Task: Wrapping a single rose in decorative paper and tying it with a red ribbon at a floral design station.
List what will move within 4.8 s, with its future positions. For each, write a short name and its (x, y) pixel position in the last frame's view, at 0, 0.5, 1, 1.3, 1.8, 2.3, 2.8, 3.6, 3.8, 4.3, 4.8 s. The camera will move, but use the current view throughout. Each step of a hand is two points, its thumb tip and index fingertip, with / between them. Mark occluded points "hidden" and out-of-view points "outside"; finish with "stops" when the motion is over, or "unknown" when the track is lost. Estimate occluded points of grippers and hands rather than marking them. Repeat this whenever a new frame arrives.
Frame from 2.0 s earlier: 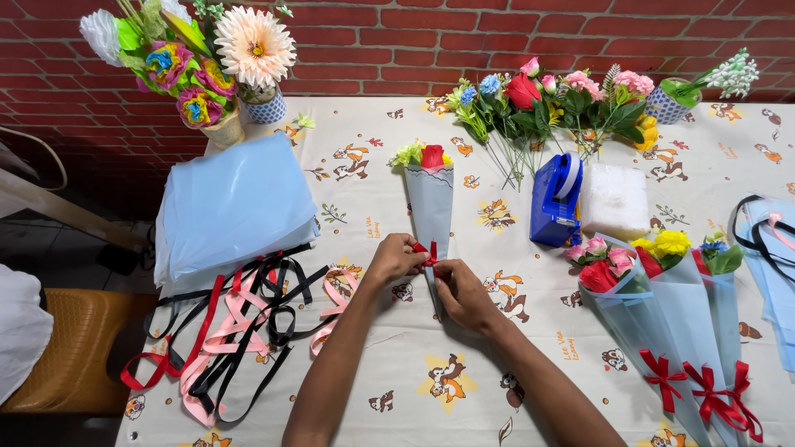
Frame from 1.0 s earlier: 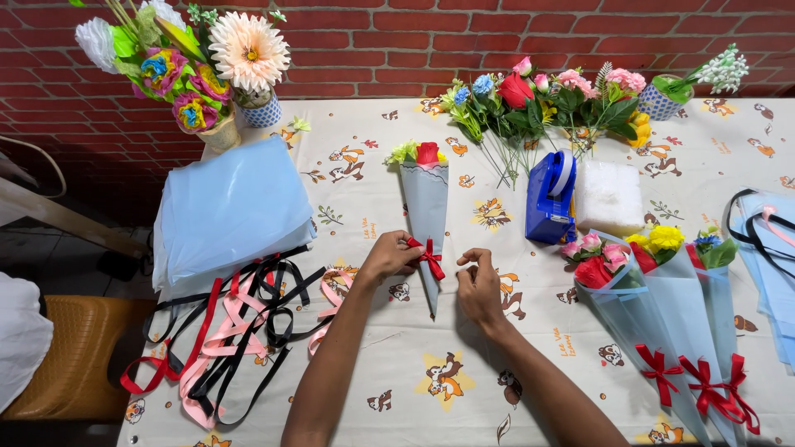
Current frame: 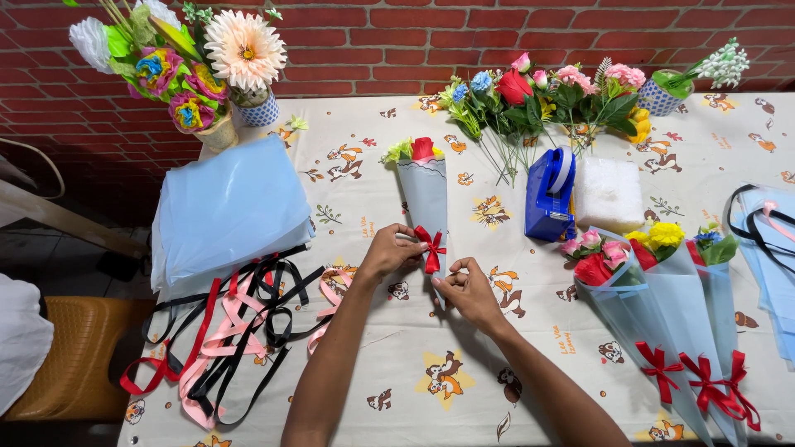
red rose bouquet in gray paper cone with red bow: (425, 206) (430, 210) (430, 209) (431, 209) (431, 212) (401, 208) (357, 201) (341, 201) (343, 201) (342, 201) (336, 202)
left hand: (428, 246)/(415, 236) (444, 258)/(429, 246) (445, 253)/(430, 245) (432, 252)/(427, 244) (429, 233)/(430, 233) (405, 209)/(402, 201) (369, 203)/(335, 169) (343, 197)/(310, 170) (344, 196)/(312, 170) (342, 197)/(310, 170) (338, 198)/(303, 169)
right hand: (433, 282)/(450, 271) (425, 290)/(444, 276) (427, 290)/(443, 278) (428, 288)/(445, 277) (425, 291)/(442, 278) (417, 317)/(415, 308) (430, 295)/(422, 282) (431, 293)/(433, 293) (436, 291)/(435, 292) (431, 293)/(433, 293) (437, 294)/(447, 276)

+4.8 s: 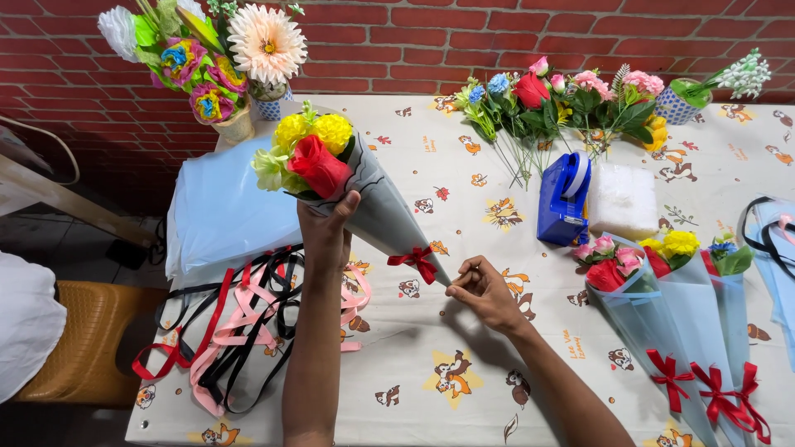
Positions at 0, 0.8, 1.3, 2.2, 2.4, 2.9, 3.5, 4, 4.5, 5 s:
red rose bouquet in gray paper cone with red bow: (355, 196) (395, 214) (382, 209) (402, 221) (395, 219) (375, 209) (362, 204) (395, 217) (499, 258) (740, 310)
left hand: (361, 191)/(327, 162) (415, 227)/(380, 179) (398, 217)/(355, 167) (424, 239)/(391, 180) (417, 234)/(379, 175) (389, 217)/(348, 169) (382, 205)/(335, 161) (422, 225)/(377, 169) (433, 269)/(430, 208) (418, 214)/(421, 206)
right hand: (449, 292)/(460, 275) (437, 307)/(431, 301) (442, 306)/(436, 304) (436, 315)/(432, 309) (435, 314)/(432, 310) (436, 306)/(433, 310) (439, 306)/(437, 308) (455, 304)/(431, 254) (508, 295)/(492, 265) (767, 320)/(773, 315)

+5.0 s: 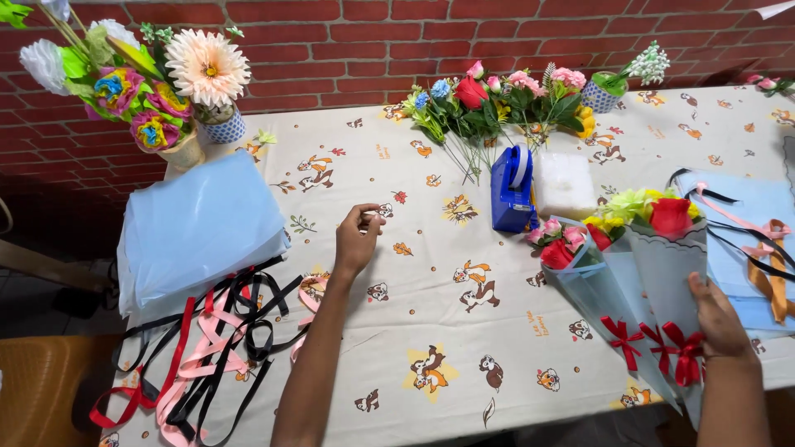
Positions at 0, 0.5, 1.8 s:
left hand: (376, 217)/(379, 209) (375, 225)/(379, 217) (369, 220)/(373, 233)
right hand: (692, 272)/(698, 269) (686, 260)/(707, 253) (480, 229)/(484, 226)

